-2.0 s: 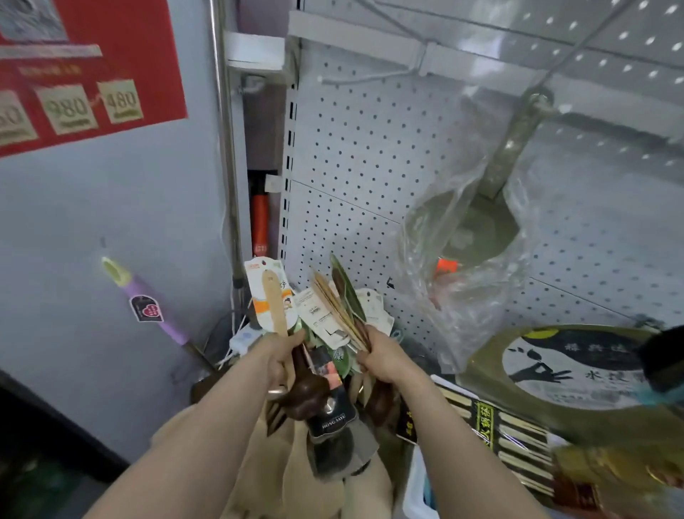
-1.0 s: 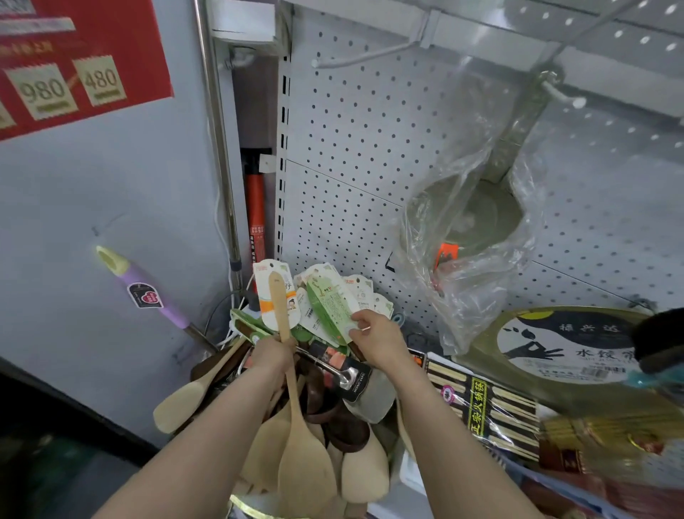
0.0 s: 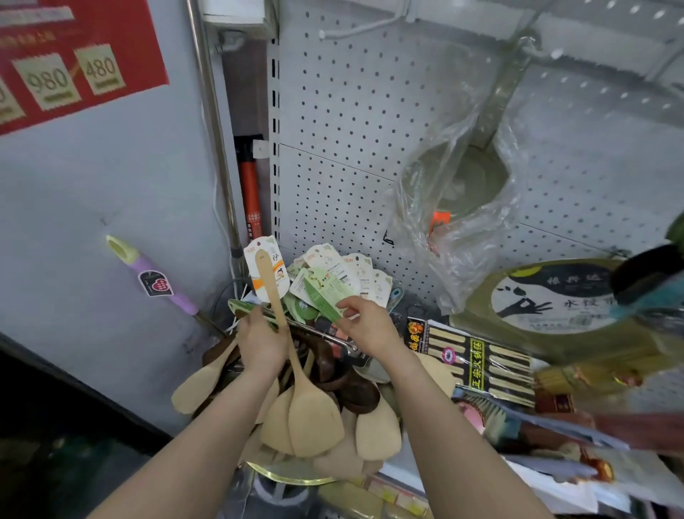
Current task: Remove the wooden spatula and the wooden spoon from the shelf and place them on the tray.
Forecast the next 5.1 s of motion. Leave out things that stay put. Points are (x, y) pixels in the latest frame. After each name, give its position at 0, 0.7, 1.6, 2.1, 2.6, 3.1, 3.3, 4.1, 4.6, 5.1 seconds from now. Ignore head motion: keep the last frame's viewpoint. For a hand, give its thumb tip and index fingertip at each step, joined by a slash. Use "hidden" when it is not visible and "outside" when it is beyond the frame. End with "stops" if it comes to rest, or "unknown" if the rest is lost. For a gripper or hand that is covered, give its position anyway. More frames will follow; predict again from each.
wooden spatula with white-orange tag and dark spoon: (295, 362) (299, 317) stops
bunch of wooden utensils with green and white tags: (348, 326) (340, 347) hidden hidden hidden hidden hidden hidden hidden hidden
left hand: (283, 325)/(262, 308) (467, 438)/(464, 395) unknown
right hand: (338, 320)/(337, 305) (511, 459)/(518, 432) unknown

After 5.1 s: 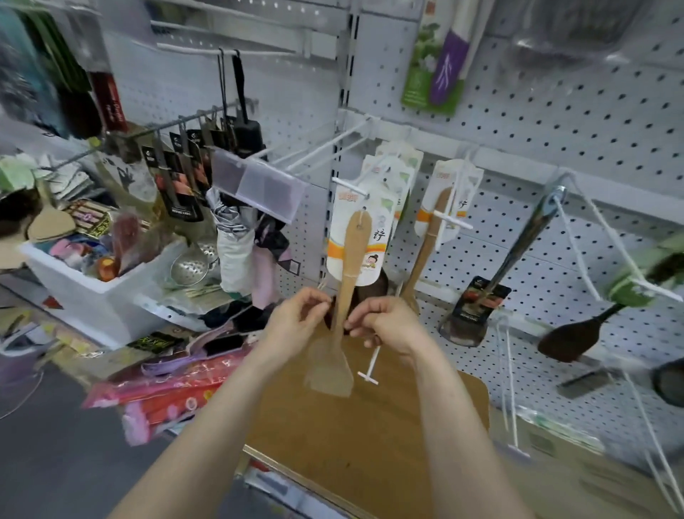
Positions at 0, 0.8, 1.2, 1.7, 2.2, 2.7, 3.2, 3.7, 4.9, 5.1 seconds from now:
bunch of light wooden spatulas and dark ladle: (342, 305) (336, 286) (331, 281) (337, 277) (328, 280) (309, 295) (316, 295) (310, 304) (156, 377) (59, 394)
bunch of wooden spatulas and green-tagged brown ladle: (374, 273) (379, 256) (376, 254) (380, 257) (376, 259) (371, 262) (365, 275) (366, 280) (228, 379) (128, 388)
left hand: (325, 306)/(329, 303) (364, 282)/(340, 258) (356, 279)/(347, 264) (364, 278)/(350, 265) (370, 277)/(346, 265) (338, 291)/(333, 289) (344, 289)/(345, 302) (345, 297)/(331, 326) (159, 376)/(162, 400) (46, 380)/(51, 416)
right hand: (369, 325)/(352, 325) (372, 261)/(382, 237) (370, 253)/(374, 242) (379, 258)/(387, 240) (368, 277)/(370, 253) (348, 274)/(355, 255) (340, 280)/(345, 278) (338, 281)/(345, 295) (192, 375)/(206, 399) (81, 376)/(107, 399)

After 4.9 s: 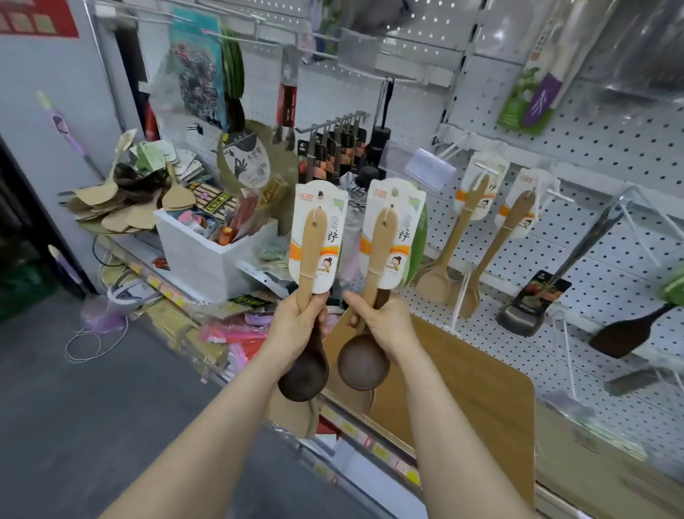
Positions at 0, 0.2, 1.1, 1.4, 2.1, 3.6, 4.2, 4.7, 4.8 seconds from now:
bunch of light wooden spatulas and dark ladle: (305, 300) (245, 297) outside outside outside (48, 136) (94, 146) (127, 160) (129, 163)
bunch of wooden spatulas and green-tagged brown ladle: (369, 300) (316, 289) (84, 227) (47, 176) outside (89, 142) (128, 154) (147, 163) (148, 163)
left hand: (325, 290)/(324, 307) (269, 276)/(266, 300) (4, 224)/(11, 246) outside outside (65, 130)/(65, 128) (115, 135)/(111, 137) (143, 144)/(143, 149) (145, 147)/(146, 151)
right hand: (345, 293)/(352, 311) (289, 276)/(300, 295) (49, 221)/(66, 239) (13, 171)/(30, 183) outside (92, 132)/(91, 135) (132, 139)/(135, 144) (148, 148)/(158, 158) (149, 153)/(156, 157)

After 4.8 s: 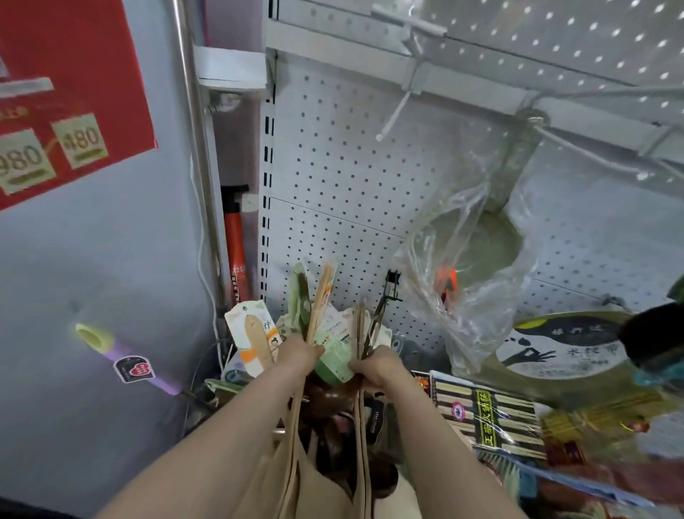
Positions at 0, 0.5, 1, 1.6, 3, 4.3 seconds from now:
bunch of light wooden spatulas and dark ladle: (300, 385) (303, 371) (298, 363) (268, 393) (211, 438) (257, 400)
bunch of wooden spatulas and green-tagged brown ladle: (361, 391) (359, 387) (361, 397) (356, 407) (301, 454) (345, 398)
left hand: (322, 345)/(308, 342) (317, 343)/(293, 323) (308, 348)/(319, 340) (267, 395)/(278, 368) (222, 437)/(226, 390) (251, 413)/(248, 420)
right hand: (349, 363)/(361, 366) (351, 356)/(361, 359) (350, 368)/(362, 371) (346, 397)/(349, 394) (285, 436)/(304, 420) (323, 402)/(332, 392)

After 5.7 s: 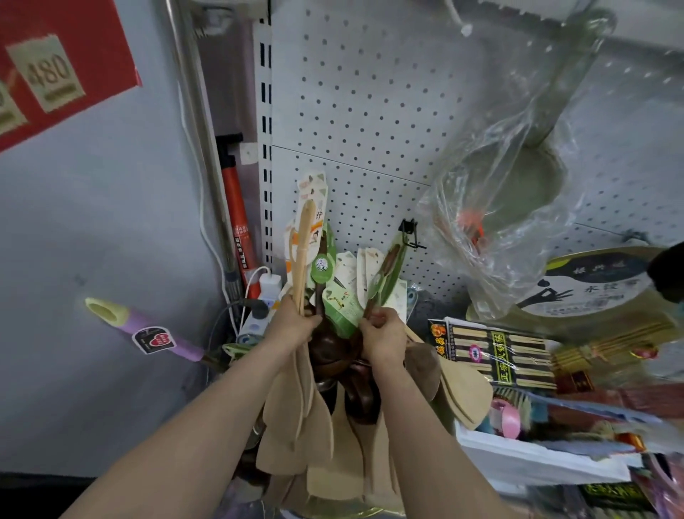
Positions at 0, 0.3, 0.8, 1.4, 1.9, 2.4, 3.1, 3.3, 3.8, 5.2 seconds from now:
wooden spatula with white-orange tag and dark spoon: (303, 364) (307, 367) (284, 383) (285, 388) (281, 380) (268, 383) (296, 388) (303, 386) (310, 385) (278, 501)
bunch of light wooden spatulas and dark ladle: (297, 321) (303, 325) (286, 339) (284, 346) (278, 338) (253, 336) (278, 345) (285, 339) (288, 340) (268, 400)
bunch of wooden spatulas and green-tagged brown ladle: (374, 326) (374, 332) (394, 356) (396, 345) (388, 330) (364, 332) (391, 328) (394, 327) (400, 311) (386, 398)
left hand: (320, 315)/(303, 304) (333, 325)/(315, 314) (316, 344)/(299, 324) (305, 339)/(303, 334) (298, 328)/(299, 327) (278, 310)/(273, 321) (297, 320)/(297, 328) (304, 322)/(303, 329) (307, 318)/(308, 323) (294, 370)/(290, 382)
right hand: (362, 321)/(369, 314) (363, 320)/(367, 313) (374, 344)/(391, 341) (387, 342)/(403, 332) (384, 324)/(384, 321) (355, 330)/(358, 329) (381, 347)/(389, 327) (383, 346)/(391, 327) (385, 316)/(395, 307) (353, 372)/(357, 378)

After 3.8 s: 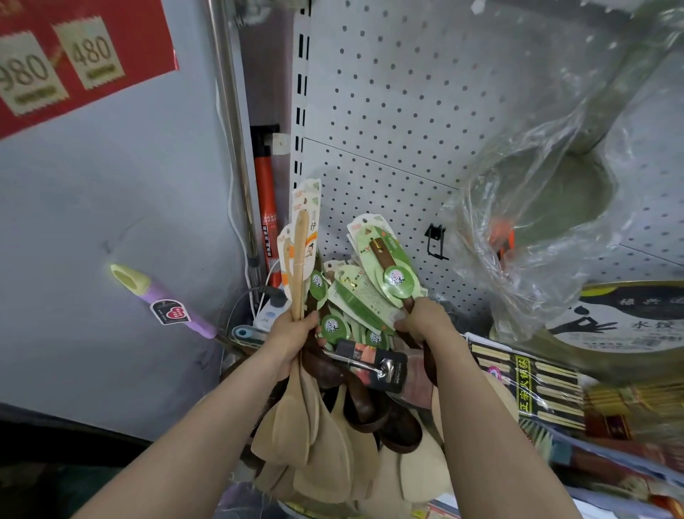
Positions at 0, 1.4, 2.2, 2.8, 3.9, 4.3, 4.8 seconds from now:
wooden spatula with white-orange tag and dark spoon: (310, 380) (267, 460) outside outside outside outside outside
bunch of light wooden spatulas and dark ladle: (296, 332) (261, 387) outside outside outside outside outside
bunch of wooden spatulas and green-tagged brown ladle: (415, 319) (379, 406) outside outside hidden outside outside
left hand: (317, 313)/(318, 317) (290, 362)/(285, 372) outside outside outside outside outside
right hand: (398, 322)/(410, 314) (348, 373)/(351, 380) outside outside unknown

